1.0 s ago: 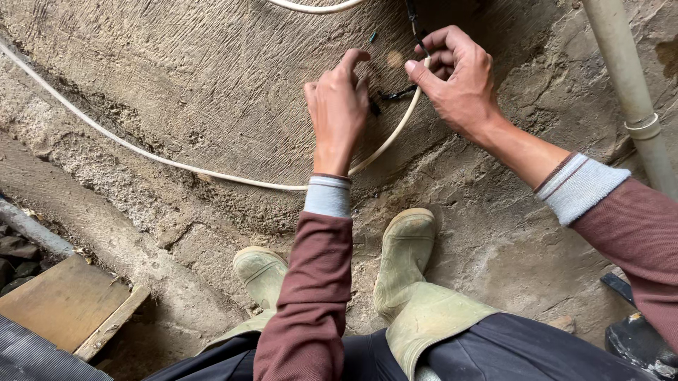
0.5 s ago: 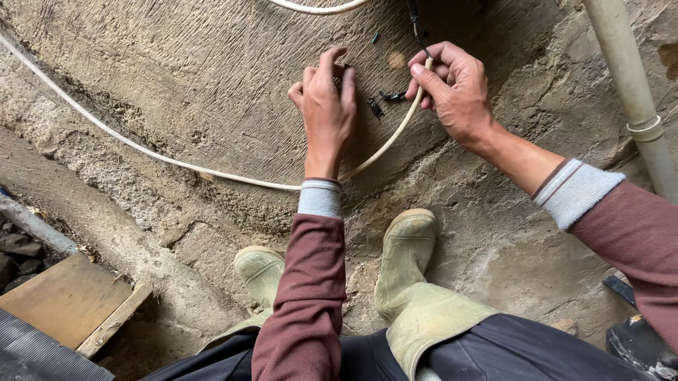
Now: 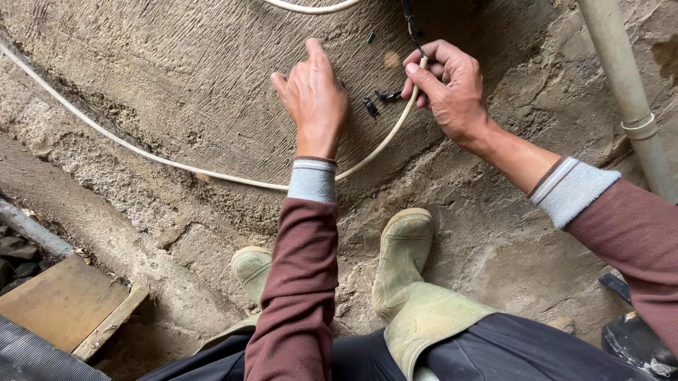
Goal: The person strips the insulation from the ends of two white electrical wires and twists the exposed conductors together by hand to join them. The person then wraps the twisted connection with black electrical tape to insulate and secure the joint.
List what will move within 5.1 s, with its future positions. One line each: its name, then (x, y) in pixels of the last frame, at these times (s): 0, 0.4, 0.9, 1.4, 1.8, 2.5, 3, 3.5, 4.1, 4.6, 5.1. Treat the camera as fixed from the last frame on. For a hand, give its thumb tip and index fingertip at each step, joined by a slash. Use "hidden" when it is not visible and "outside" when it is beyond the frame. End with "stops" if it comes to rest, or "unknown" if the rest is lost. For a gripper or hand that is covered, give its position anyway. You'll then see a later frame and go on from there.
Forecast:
strip of black electrical tape: hidden hidden (411, 48) (406, 49) (412, 50) (409, 36) (398, 38) (402, 42) (407, 33) (409, 35) (415, 39)
left hand: (317, 74)/(318, 52) (330, 54)/(319, 54) (407, 33)/(419, 33) (392, 34)/(414, 37) (402, 49)/(413, 36) (400, 51)/(404, 38) (396, 48)/(400, 34) (398, 61)/(400, 41) (410, 72)/(409, 49) (410, 71)/(411, 49) (415, 75)/(419, 53)
right hand: (411, 63)/(408, 65) (423, 47)/(407, 64) (418, 53)/(405, 67) (396, 78)/(393, 72) (426, 51)/(417, 66) (424, 32)/(420, 31) (417, 29)/(418, 8) (417, 28)/(418, 18) (414, 30)/(415, 26) (417, 36)/(417, 29) (425, 24)/(420, 27)

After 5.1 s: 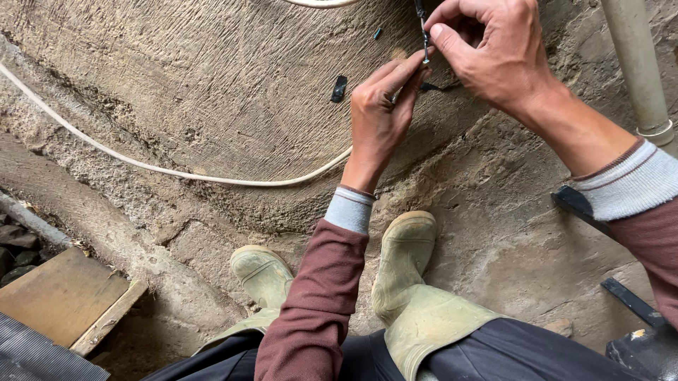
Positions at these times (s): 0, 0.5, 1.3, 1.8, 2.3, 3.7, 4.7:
white electrical cable: (228, 181) (229, 181) (227, 182) (227, 183) (228, 181) (197, 184) (191, 167)
left hand: (424, 76)/(428, 54) (423, 74)/(426, 41) (426, 75)/(425, 48) (428, 78)/(426, 60) (430, 67)/(422, 49) (433, 42)/(437, 52) (430, 80)/(419, 68)
right hand: (437, 25)/(432, 27) (442, 34)/(441, 33) (441, 25)/(436, 30) (427, 35)/(423, 42) (430, 31)/(421, 43) (438, 39)/(436, 39) (453, 63)/(449, 65)

